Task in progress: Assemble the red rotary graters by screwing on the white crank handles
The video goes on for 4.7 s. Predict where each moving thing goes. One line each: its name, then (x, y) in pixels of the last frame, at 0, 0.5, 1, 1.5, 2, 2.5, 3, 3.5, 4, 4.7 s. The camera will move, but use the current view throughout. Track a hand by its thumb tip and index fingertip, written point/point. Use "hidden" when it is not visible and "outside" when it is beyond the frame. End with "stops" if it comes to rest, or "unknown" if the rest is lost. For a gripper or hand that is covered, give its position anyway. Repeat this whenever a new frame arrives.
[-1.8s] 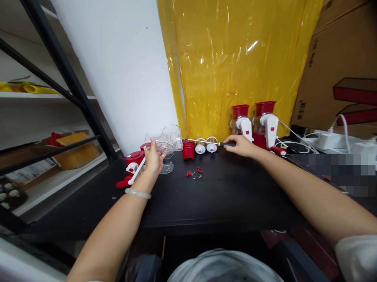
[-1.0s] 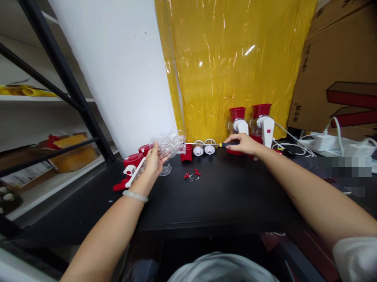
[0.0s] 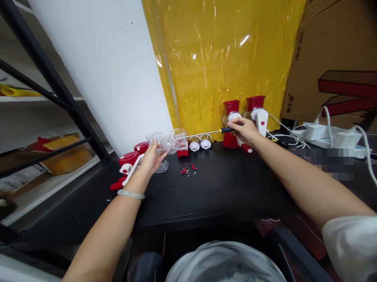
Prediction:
left hand: (156, 137)/(159, 143) (159, 138)/(166, 145) (159, 141)/(167, 142) (154, 140)/(163, 144) (153, 139)/(163, 145) (154, 142)/(165, 146) (156, 143)/(166, 145) (155, 142)/(166, 146) (155, 142)/(165, 146) (153, 139)/(161, 143)
right hand: (226, 123)/(230, 124) (228, 121)/(235, 123) (231, 121)/(237, 119) (232, 119)/(239, 120) (231, 121)/(238, 121) (230, 120)/(238, 121) (229, 120)/(237, 120) (229, 120)/(237, 121) (229, 122)/(235, 121) (232, 118)/(236, 125)

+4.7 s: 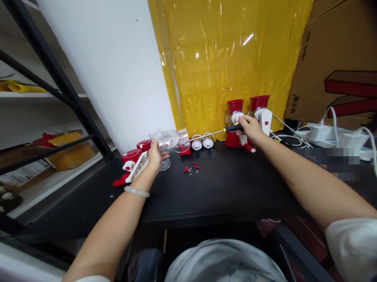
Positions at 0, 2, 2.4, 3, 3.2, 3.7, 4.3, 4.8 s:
right hand: (235, 117)/(240, 125) (245, 113)/(244, 119) (243, 113)/(243, 119) (241, 117)/(242, 118) (244, 111)/(240, 121) (240, 118)/(239, 120) (238, 121)/(241, 119) (236, 116)/(239, 126)

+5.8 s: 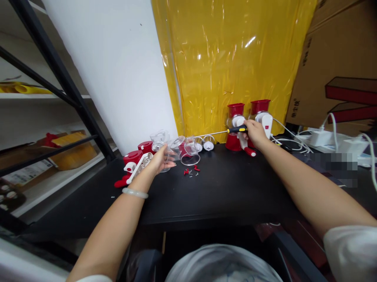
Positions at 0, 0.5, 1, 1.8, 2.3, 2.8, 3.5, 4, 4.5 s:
black and yellow screwdriver: (229, 131) (234, 139) (233, 141) (228, 147) (229, 148) (224, 140) (226, 143) (225, 141) (227, 144)
clear plastic grater housing: (181, 150) (186, 159) (185, 162) (181, 167) (180, 165) (180, 162) (181, 162) stops
left hand: (167, 144)/(174, 155) (171, 151)/(177, 162) (171, 153)/(175, 163) (170, 157)/(166, 169) (168, 157)/(161, 161) (188, 162)/(188, 153) (190, 160)/(184, 151) stops
right hand: (242, 120)/(244, 127) (247, 130)/(248, 135) (247, 131)/(248, 136) (241, 135)/(240, 142) (240, 137)/(238, 143) (235, 132)/(236, 133) (240, 130)/(240, 137) (238, 135)/(239, 133) (242, 132)/(240, 138)

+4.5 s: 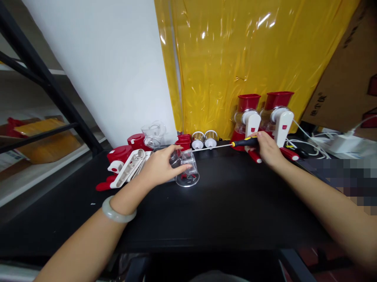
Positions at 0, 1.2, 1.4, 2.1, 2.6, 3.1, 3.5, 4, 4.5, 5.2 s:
right hand: (255, 132)/(250, 139) (260, 130)/(257, 134) unknown

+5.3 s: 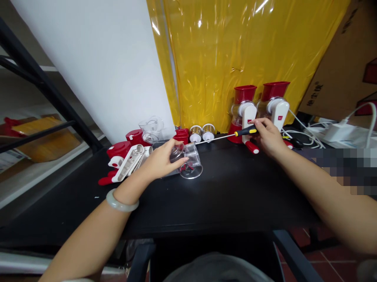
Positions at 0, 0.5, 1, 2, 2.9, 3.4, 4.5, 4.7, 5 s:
black and yellow screwdriver: (236, 134) (235, 131) (236, 133) hidden (234, 134) (231, 134) (225, 132) (226, 132) (229, 132)
clear plastic grater housing: (183, 160) (183, 159) (183, 160) (183, 160) (181, 159) (178, 159) (174, 156) (175, 157) (176, 159)
left hand: (187, 159)/(182, 146) (187, 159)/(182, 146) (187, 159)/(182, 146) (187, 159)/(181, 146) (185, 158)/(181, 148) (181, 157)/(178, 148) (175, 152)/(173, 143) (175, 152)/(174, 143) (178, 155)/(177, 145)

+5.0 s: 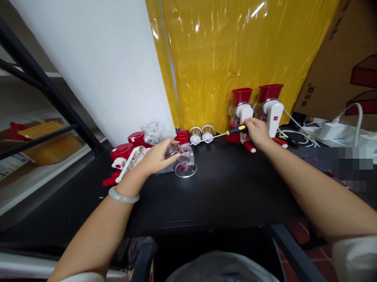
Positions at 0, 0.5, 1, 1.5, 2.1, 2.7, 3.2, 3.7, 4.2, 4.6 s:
right hand: (243, 120)/(241, 127) (240, 124)/(237, 126) (243, 118)/(239, 125) (240, 125)/(240, 123) (239, 121)/(240, 121) (239, 119)/(239, 123) (241, 117)/(239, 123) (242, 122)/(241, 119) (240, 119)/(240, 124) (244, 126)/(242, 122)

